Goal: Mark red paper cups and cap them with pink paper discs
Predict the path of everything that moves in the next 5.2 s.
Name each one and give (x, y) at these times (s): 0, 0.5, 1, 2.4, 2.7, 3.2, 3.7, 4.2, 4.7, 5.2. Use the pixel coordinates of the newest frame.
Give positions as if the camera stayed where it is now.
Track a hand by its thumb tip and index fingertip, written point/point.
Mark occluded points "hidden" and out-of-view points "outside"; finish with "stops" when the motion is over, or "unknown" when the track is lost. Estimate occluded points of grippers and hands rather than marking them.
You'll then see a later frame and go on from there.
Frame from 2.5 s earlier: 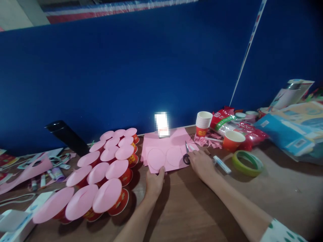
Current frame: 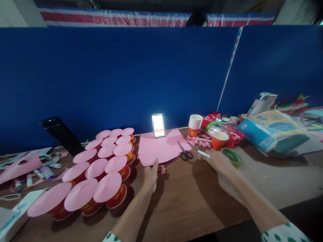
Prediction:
white marker pen: (204, 155) (198, 145) (180, 161) (173, 169) (192, 147) (202, 147) stops
white and blue glue stick: (211, 160) (211, 160) (211, 160) (211, 160) (209, 158) (205, 156) (202, 155) (180, 165) (175, 166) (176, 167)
left hand: (158, 159)/(160, 163) (167, 160)/(168, 174) (173, 168)/(174, 162) (169, 164)/(170, 163) (172, 164)/(167, 157) (175, 166)/(171, 160) (175, 168)/(173, 163) (173, 166)/(172, 162) (168, 163)/(166, 159) (168, 163)/(167, 160)
right hand: (203, 156)/(206, 156) (200, 149)/(198, 143) (174, 167)/(177, 165) (172, 167)/(172, 174) (191, 149)/(190, 149) (205, 160)/(206, 155) (201, 156)/(199, 151) (175, 166)/(173, 163) (175, 168)/(170, 157) (174, 168)/(173, 160)

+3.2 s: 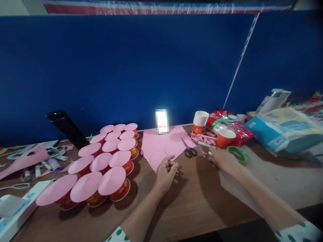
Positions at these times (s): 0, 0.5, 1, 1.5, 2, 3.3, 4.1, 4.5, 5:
white and blue glue stick: (210, 154) (208, 152) (185, 162) (179, 162) (180, 163) (211, 147) stops
left hand: (180, 163)/(175, 156) (180, 164)/(177, 160) (178, 163)/(176, 159) (172, 159)/(170, 156) (172, 159)/(171, 156) (161, 162)/(156, 153) (163, 157)/(160, 157) (161, 157)/(161, 162) (157, 156)/(157, 158)
right hand: (210, 157)/(211, 153) (206, 153)/(204, 149) (180, 162)/(177, 160) (179, 165)/(174, 153) (178, 164)/(177, 157) (176, 158)/(173, 152) (178, 157)/(179, 155) (180, 154)/(180, 152) (191, 150)/(191, 149)

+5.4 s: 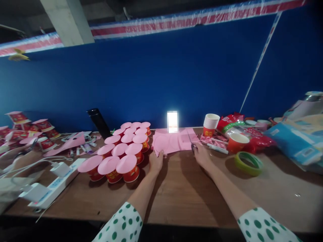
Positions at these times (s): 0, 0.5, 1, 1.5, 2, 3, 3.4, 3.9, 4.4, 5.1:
pink paper sheet with traced circles: (166, 143) (165, 139) (164, 130) (168, 134) (171, 136) stops
black-handled scissors: (192, 146) (182, 149) (181, 156) (182, 154) (182, 154) (180, 152) stops
left hand: (164, 150)/(164, 151) (162, 145)/(161, 145) (159, 138)/(157, 141) (165, 143)/(163, 144) (167, 144)/(165, 145) stops
right hand: (194, 148)/(191, 144) (182, 156)/(179, 150) (179, 163)/(180, 158) (179, 159)/(177, 155) stops

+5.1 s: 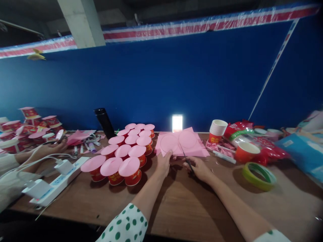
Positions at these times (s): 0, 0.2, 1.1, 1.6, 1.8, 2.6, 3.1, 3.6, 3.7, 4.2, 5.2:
pink paper sheet with traced circles: (178, 143) (177, 143) (170, 144) (172, 146) (173, 146) (173, 147) (173, 146) (173, 146) (173, 146) (174, 148) (176, 150)
left hand: (174, 149)/(171, 150) (175, 149)/(172, 150) (175, 150)/(172, 150) (178, 152)/(175, 152) (177, 152)/(175, 152) (178, 152)/(175, 152) (178, 152)/(175, 153) (178, 152)/(175, 152) (178, 152)/(174, 152) (178, 153)/(175, 153) (180, 156)/(178, 155)

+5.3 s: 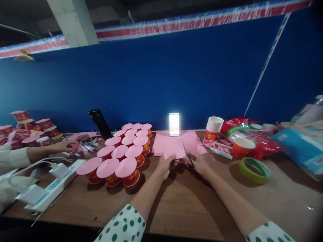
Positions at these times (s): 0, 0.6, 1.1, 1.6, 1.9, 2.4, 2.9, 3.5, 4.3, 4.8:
black-handled scissors: (187, 155) (189, 154) (197, 150) (194, 149) (195, 150) (197, 148) (192, 154) (196, 147) (191, 149) (191, 151)
small pink paper piece with one circle: (190, 144) (194, 146) (193, 154) (190, 150) (191, 151) (193, 156) (194, 151) (207, 152) stops
left hand: (177, 155)/(176, 154) (179, 156)/(177, 156) (176, 153)/(173, 153) (173, 154)/(171, 154) (174, 153)/(171, 157) (175, 153)/(172, 156) (169, 150)/(167, 156) (170, 151)/(168, 156) stops
right hand: (183, 157)/(184, 157) (184, 155)/(186, 158) (192, 147)/(191, 149) (190, 153)/(193, 145) (192, 152)/(195, 145) (195, 150)/(197, 144) (194, 157)/(194, 145) (195, 150)/(196, 143) (188, 153)/(188, 147) (188, 154)/(189, 148)

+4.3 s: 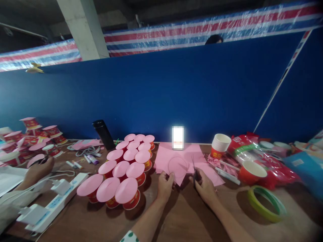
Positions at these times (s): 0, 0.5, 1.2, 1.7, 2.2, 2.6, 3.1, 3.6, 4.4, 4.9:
black-handled scissors: (195, 171) (195, 172) (195, 172) (195, 172) (195, 172) (195, 172) (196, 171) (194, 172) (190, 175) (188, 176)
right hand: (192, 176)/(192, 168) (192, 176)/(193, 168) (192, 175)/(193, 169) (192, 176)/(193, 169) (193, 175)/(193, 169) (193, 175)/(193, 169) (193, 174)/(193, 168) (192, 175)/(192, 169) (187, 179)/(186, 173) (186, 180)/(184, 176)

